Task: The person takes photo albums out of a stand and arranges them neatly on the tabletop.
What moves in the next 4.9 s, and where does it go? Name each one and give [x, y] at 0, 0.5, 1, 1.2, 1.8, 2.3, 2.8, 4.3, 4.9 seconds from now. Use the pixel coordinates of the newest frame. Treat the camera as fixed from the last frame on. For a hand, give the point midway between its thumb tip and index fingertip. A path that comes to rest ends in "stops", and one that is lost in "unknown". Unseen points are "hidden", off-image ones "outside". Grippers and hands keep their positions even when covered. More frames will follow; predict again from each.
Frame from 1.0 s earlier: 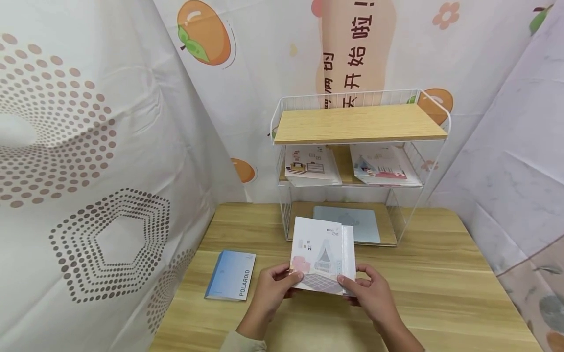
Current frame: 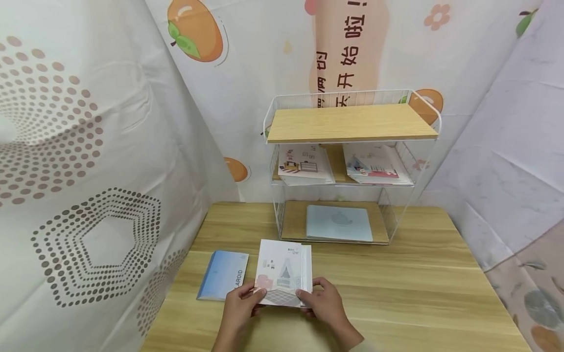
white album stack with gray tower cover: [283, 273] [272, 278] [269, 279] stops
left hand: [260, 289] [248, 293] [245, 293] [245, 294] [243, 294] [241, 296] [241, 298] [239, 301] [231, 296]
right hand: [300, 293] [289, 296] stops

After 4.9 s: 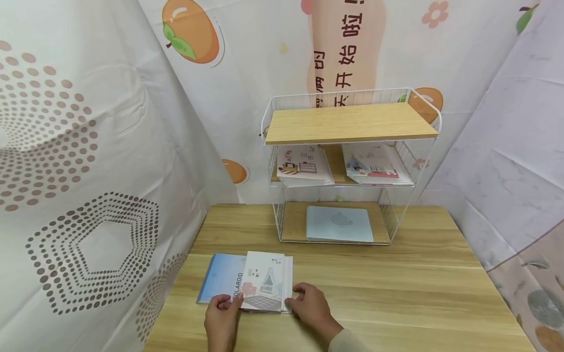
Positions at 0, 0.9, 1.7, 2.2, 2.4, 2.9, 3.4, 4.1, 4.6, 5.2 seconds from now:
left hand: [231, 299] [246, 267] [263, 234] [272, 216] [277, 210] [282, 196] [282, 184] [282, 174] stops
right hand: [287, 300] [295, 273] [297, 251] [305, 235] [308, 229] [314, 214] [321, 201] [327, 188] [330, 184] [328, 191]

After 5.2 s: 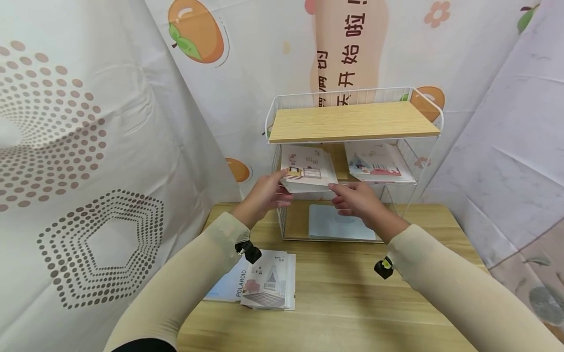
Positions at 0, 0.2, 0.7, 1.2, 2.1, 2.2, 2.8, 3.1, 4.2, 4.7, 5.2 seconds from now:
white album stack with furniture cover: [308, 167] [308, 168] [309, 169] [310, 171] [311, 177] [311, 177] [311, 181] [311, 184] [315, 199] [317, 209] [320, 221]
left hand: [286, 175] [286, 176] [289, 175] [290, 180] [294, 185] [294, 186] [294, 191] [294, 195] [297, 212] [296, 223] [298, 236]
right hand: [331, 189] [333, 189] [335, 182] [332, 185] [330, 188] [330, 189] [327, 196] [328, 201] [336, 210] [340, 221] [342, 235]

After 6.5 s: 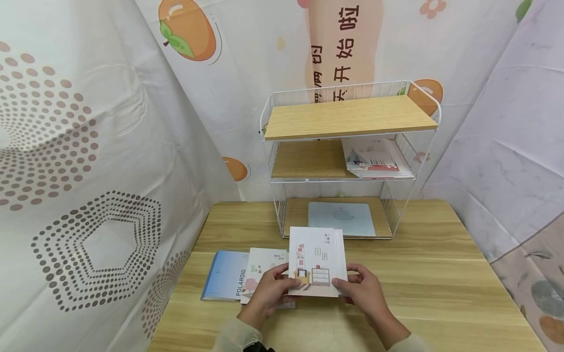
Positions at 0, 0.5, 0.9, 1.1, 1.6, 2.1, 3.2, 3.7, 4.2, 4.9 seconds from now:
white album stack with furniture cover: [317, 261] [317, 269] [316, 272] [314, 274] [314, 276] [314, 277] stops
left hand: [297, 275] [297, 284] [295, 287] [294, 288] [293, 289] [292, 290] [290, 292] [290, 292] [289, 292] [293, 285]
right hand: [337, 278] [337, 285] [336, 289] [335, 291] [334, 293] [333, 293] [332, 294] [332, 294] [334, 292] [345, 287]

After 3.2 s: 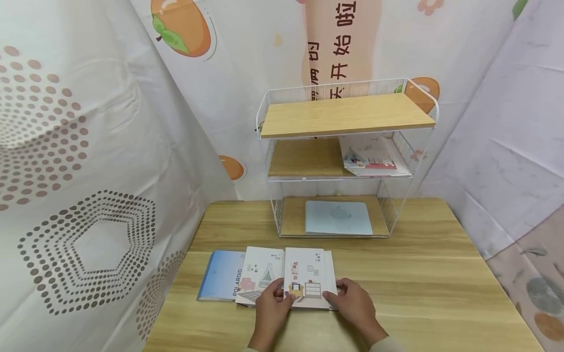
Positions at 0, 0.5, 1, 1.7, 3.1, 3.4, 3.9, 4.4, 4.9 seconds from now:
left hand: [287, 292] [287, 292] [286, 292] [290, 284] [308, 239] [310, 230] [319, 224] [325, 213] [330, 202]
right hand: [329, 293] [329, 293] [332, 292] [343, 286] [360, 247] [361, 242] [366, 232] [375, 219] [388, 203]

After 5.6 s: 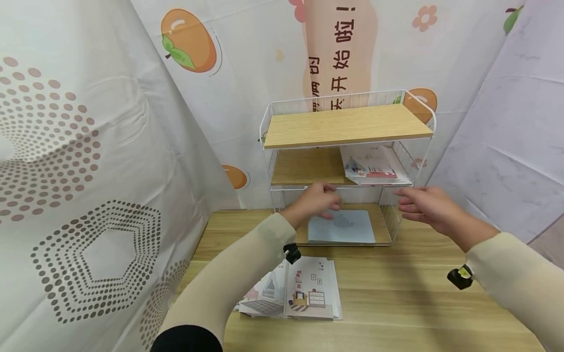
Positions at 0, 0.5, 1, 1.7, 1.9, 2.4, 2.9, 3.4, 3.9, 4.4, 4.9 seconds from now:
white album stack with pink and blue cover: [375, 164] [375, 164] [376, 166] [378, 170] [377, 171] [376, 172] [376, 174] [378, 178] [378, 177] [379, 181] [381, 186]
left hand: [340, 194] [344, 175] [347, 167] [350, 176] [353, 180] [355, 182] [355, 183] [359, 187] [360, 186] [360, 184] [358, 190]

